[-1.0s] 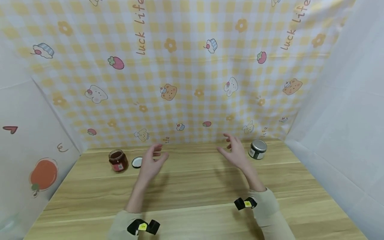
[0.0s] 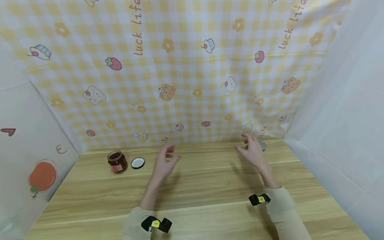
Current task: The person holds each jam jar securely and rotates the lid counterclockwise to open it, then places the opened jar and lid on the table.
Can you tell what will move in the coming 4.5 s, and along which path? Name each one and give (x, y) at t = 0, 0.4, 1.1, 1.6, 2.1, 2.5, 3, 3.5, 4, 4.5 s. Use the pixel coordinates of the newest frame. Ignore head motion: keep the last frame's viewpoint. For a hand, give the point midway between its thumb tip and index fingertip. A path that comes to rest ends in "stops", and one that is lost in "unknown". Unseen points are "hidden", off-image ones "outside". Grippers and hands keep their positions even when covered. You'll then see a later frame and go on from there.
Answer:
dark jam jar with white label: (256, 151) (256, 151) (256, 151) (254, 151) (254, 151) (253, 152) (253, 152) (251, 150) (246, 151) (241, 152)
silver metal jar lid: (262, 144) (262, 144) (262, 144) (257, 143) (257, 144) (256, 144) (256, 144) (254, 143) (250, 143) (244, 144)
left hand: (175, 151) (180, 152) (189, 154) (193, 155) (198, 157) (202, 158) (207, 159) (219, 159) (229, 157) (231, 154)
right hand: (238, 141) (245, 142) (254, 142) (255, 142) (255, 143) (254, 149) (253, 149) (250, 146) (246, 147) (239, 147)

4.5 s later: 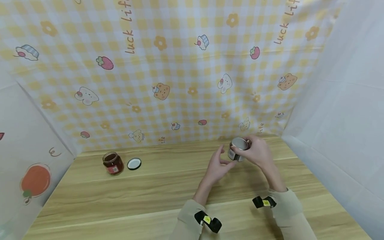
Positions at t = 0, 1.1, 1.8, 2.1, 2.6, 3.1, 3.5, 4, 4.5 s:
dark jam jar with white label: (236, 151) (224, 154) (214, 155) (210, 156) (201, 156) (191, 157) (189, 159) (188, 160) (187, 163)
silver metal jar lid: (240, 143) (228, 146) (218, 148) (213, 147) (203, 148) (193, 149) (191, 151) (190, 151) (189, 156)
left hand: (228, 153) (229, 153) (221, 156) (216, 156) (206, 157) (196, 157) (193, 159) (192, 160) (192, 164)
right hand: (236, 146) (224, 147) (213, 149) (208, 151) (197, 151) (187, 154) (185, 155) (184, 155) (184, 159)

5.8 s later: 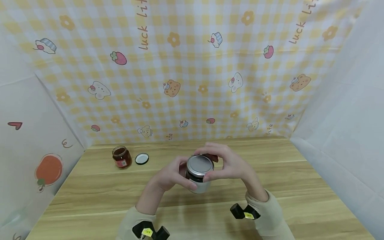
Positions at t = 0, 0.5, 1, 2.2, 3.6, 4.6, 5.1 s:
dark jam jar with white label: (199, 178) (199, 179) (198, 176) (192, 154) (196, 161) (200, 175) (200, 179)
silver metal jar lid: (200, 165) (200, 165) (199, 163) (199, 147) (202, 155) (202, 163) (201, 166)
left hand: (200, 178) (200, 178) (199, 175) (198, 152) (201, 161) (201, 176) (201, 179)
right hand: (195, 167) (197, 167) (199, 161) (198, 148) (198, 157) (197, 167) (197, 169)

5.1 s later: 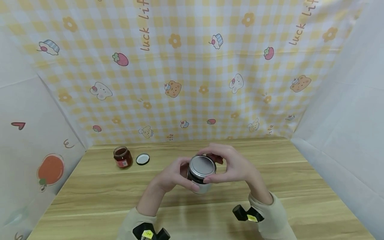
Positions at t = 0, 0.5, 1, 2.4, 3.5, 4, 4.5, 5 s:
dark jam jar with white label: (200, 179) (199, 176) (195, 166) (179, 152) (167, 146) (162, 144) (159, 144) (158, 148)
silver metal jar lid: (202, 166) (205, 158) (207, 153) (197, 139) (190, 139) (187, 139) (186, 140) (183, 148)
left hand: (201, 179) (200, 176) (197, 167) (180, 152) (168, 145) (163, 142) (160, 142) (159, 147)
right hand: (198, 169) (201, 160) (203, 153) (195, 141) (186, 139) (183, 139) (183, 143) (180, 149)

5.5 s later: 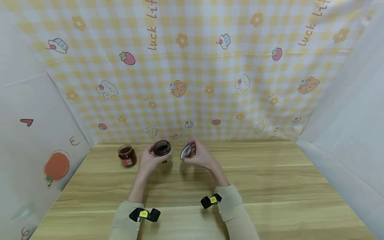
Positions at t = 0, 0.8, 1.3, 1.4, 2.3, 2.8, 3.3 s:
silver metal jar lid: (186, 151) (182, 158) (181, 160) (181, 161) (180, 160) (179, 159) hidden
right hand: (182, 153) (179, 159) (178, 162) stops

